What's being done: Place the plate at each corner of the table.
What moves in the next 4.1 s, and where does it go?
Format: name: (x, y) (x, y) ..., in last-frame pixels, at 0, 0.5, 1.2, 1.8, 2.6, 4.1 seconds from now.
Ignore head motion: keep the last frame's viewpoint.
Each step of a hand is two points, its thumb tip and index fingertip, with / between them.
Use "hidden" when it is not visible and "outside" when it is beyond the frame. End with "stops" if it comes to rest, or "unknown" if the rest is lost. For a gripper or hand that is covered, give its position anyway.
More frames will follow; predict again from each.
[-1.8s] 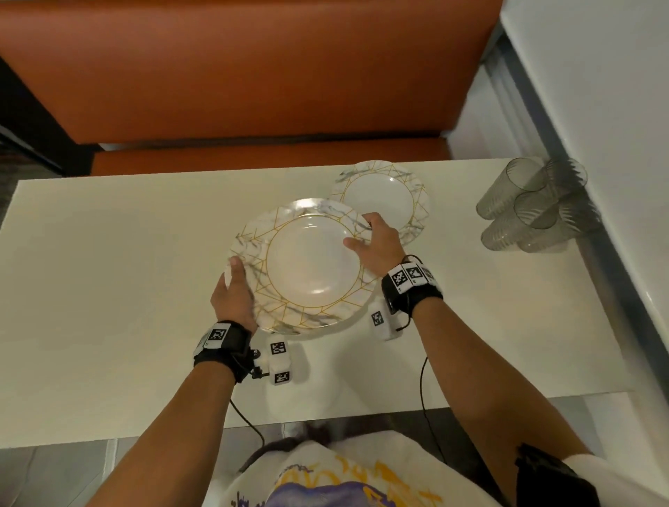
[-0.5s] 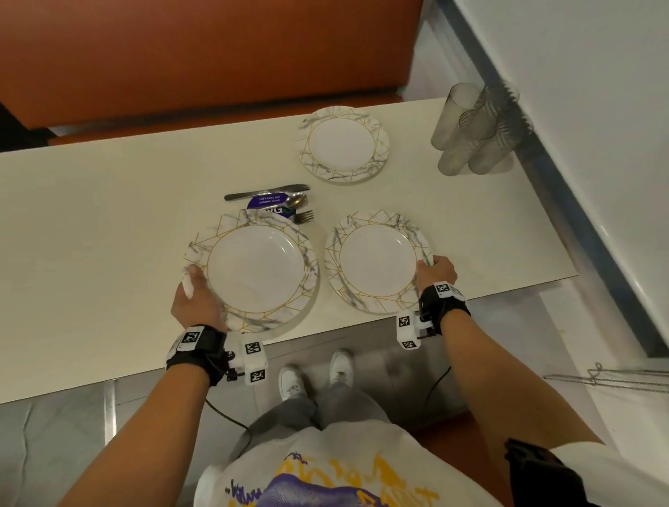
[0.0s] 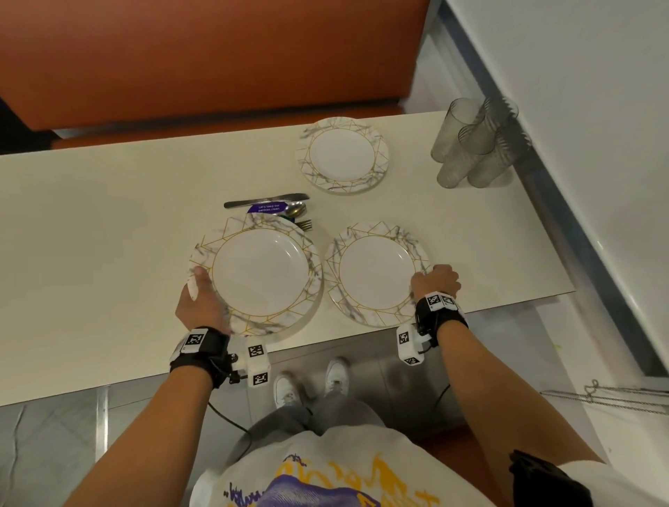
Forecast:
white marbled plate with gold lines: (258, 273) (254, 261) (198, 168) (181, 176) (173, 175) (173, 175)
white marbled plate with gold lines: hidden hidden (86, 237) (90, 212) (133, 236) (169, 307)
left hand: (195, 266)/(213, 276) (183, 248)/(197, 262) outside/(32, 244) (4, 208)/(37, 217) (55, 228)/(79, 239) (103, 303)/(100, 291)
right hand: (421, 280)/(433, 274) (303, 230)/(310, 231) (242, 173)/(251, 171) (219, 181)/(223, 186) (185, 188)/(192, 186) (232, 280)/(238, 269)

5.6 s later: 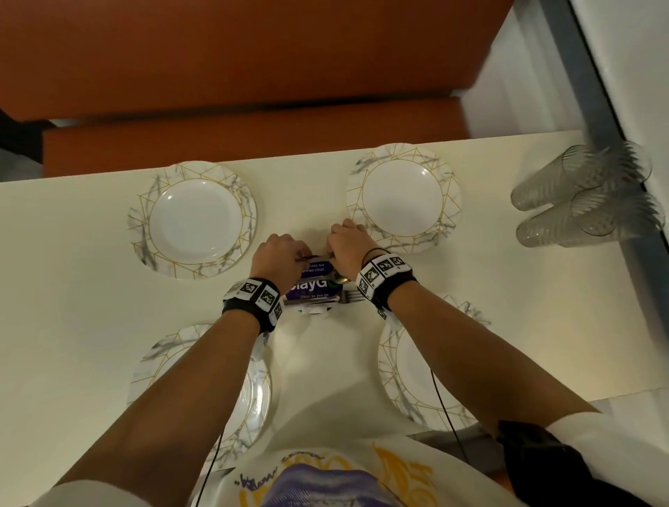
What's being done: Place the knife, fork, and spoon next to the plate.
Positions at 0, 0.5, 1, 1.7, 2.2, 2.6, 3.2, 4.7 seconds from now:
silver table knife: (316, 257) (307, 240) (264, 241) (286, 342) (293, 388) (292, 386) (282, 381) (282, 381)
silver table knife: hidden hidden hidden (232, 326) (215, 347) (217, 345) (235, 344) (497, 333)
left hand: (306, 258)/(309, 254) (301, 250)/(300, 245) (269, 254)/(274, 249) (218, 359)/(230, 358) (200, 386)/(209, 379) (203, 381)/(211, 372) (220, 381)/(226, 379) (420, 333)/(428, 327)
right hand: (334, 256)/(332, 252) (320, 227)/(319, 226) (281, 224)/(291, 213) (286, 331)/(278, 338) (291, 379)/(297, 366) (291, 385)/(290, 353) (283, 382)/(286, 350) (512, 341)/(517, 344)

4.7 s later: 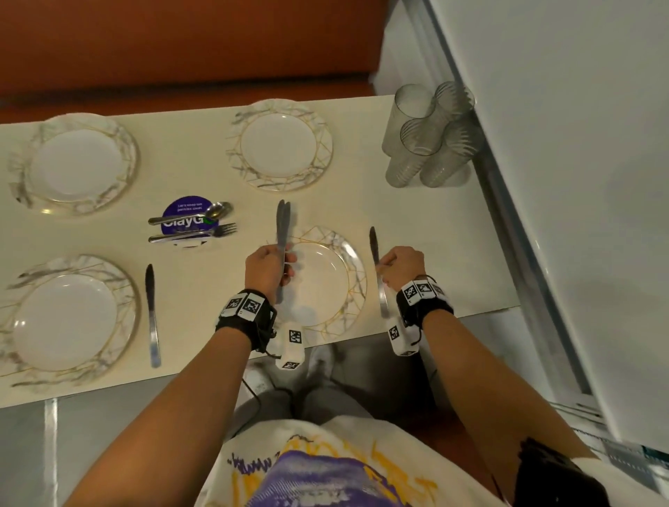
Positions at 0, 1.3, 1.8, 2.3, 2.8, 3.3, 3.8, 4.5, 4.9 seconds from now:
silver table knife: (378, 272) hidden hidden (366, 265) stops
silver table knife: (282, 243) (283, 236) (215, 205) (121, 154) (144, 146) (189, 142) (204, 151) (216, 160) (214, 155)
silver table knife: hidden hidden hidden hidden hidden hidden (256, 154) (270, 153) (271, 154)
left hand: (280, 255)/(289, 251) (277, 251)/(290, 244) (209, 217)/(224, 217) (97, 163)/(94, 152) (131, 135)/(130, 132) (196, 162)/(205, 156) (199, 148)/(204, 145) (215, 163)/(204, 147) (213, 160)/(209, 138)
right hand: (377, 268)/(379, 268) (353, 226)/(348, 214) (221, 166)/(228, 170) (182, 133)/(187, 135) (156, 163)/(171, 166) (204, 166)/(209, 162) (262, 170)/(263, 169) (279, 167)/(278, 167) (280, 169)/(281, 169)

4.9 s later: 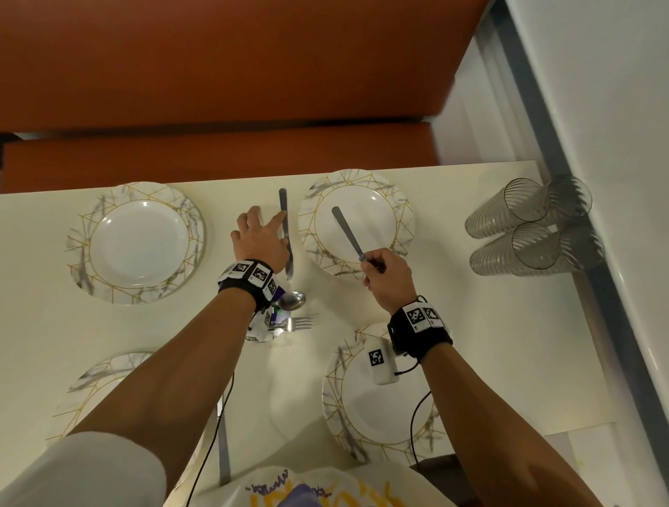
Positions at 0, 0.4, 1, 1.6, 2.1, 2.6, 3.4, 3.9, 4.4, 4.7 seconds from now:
silver table knife: (354, 244) (354, 243) (342, 235) (159, 263) (33, 274) (56, 276) (63, 258) (57, 256) stops
left hand: (285, 238)/(280, 213) (283, 237)/(280, 210) (264, 240)/(262, 220) (163, 274)/(166, 273) (29, 279)/(36, 275) (51, 271)/(52, 278) (57, 259)/(55, 236) (50, 254)/(50, 232) (89, 272)/(93, 256) (188, 296)/(195, 289)
right hand: (366, 261)/(364, 260) (366, 261)/(365, 259) (353, 256)/(350, 253) (176, 284)/(176, 281) (96, 315)/(88, 312) (134, 300)/(119, 300) (151, 299)/(137, 297) (154, 298)/(140, 295) (189, 300)/(177, 295) (260, 295)/(254, 287)

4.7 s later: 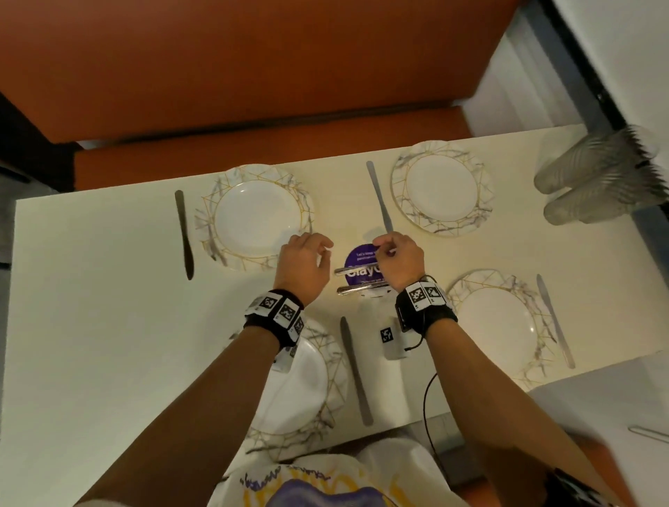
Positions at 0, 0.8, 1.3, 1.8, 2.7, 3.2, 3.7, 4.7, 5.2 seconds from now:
silver spoon: (366, 267) (379, 238) (361, 256) (378, 331) (374, 360) (377, 367) (378, 365) stops
silver spoon: hidden hidden hidden (327, 327) (321, 355) (333, 350) (435, 332) (572, 317) (565, 315)
silver spoon: hidden hidden hidden hidden hidden hidden (424, 330) (528, 302) (519, 299)
left hand: (323, 254)/(328, 248) (378, 241)/(381, 242) (364, 257)/(366, 257) (332, 325)/(332, 326) (320, 352)/(323, 352) (335, 347)/(331, 347) (433, 336)/(426, 334) (532, 300)/(534, 309) (517, 302)/(525, 301)
right hand: (381, 250)/(373, 244) (406, 214)/(402, 214) (366, 244)/(367, 244) (378, 322)/(377, 330) (373, 358)/(377, 360) (380, 348)/(378, 349) (435, 322)/(429, 323) (571, 307)/(565, 311) (563, 310)/(565, 313)

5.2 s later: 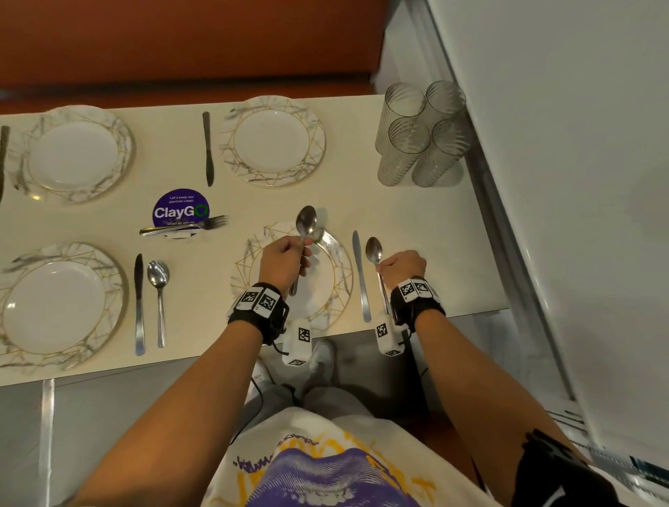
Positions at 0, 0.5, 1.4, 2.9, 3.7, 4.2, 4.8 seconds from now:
silver spoon: (301, 245) (304, 245) (161, 217) (181, 137) (188, 145) (187, 145) (155, 124)
silver spoon: hidden hidden hidden (214, 144) (230, 159) (230, 160) (134, 146)
left hand: (297, 247)/(309, 248) (300, 247)/(314, 247) (167, 226)/(168, 216) (181, 134)/(183, 130) (190, 142)/(190, 139) (189, 143)/(188, 141) (126, 141)/(136, 148)
right hand: (380, 269)/(384, 273) (388, 264)/(385, 271) (179, 189)/(181, 195) (213, 144)/(220, 148) (228, 160)/(234, 164) (228, 161)/(235, 165) (138, 147)/(143, 151)

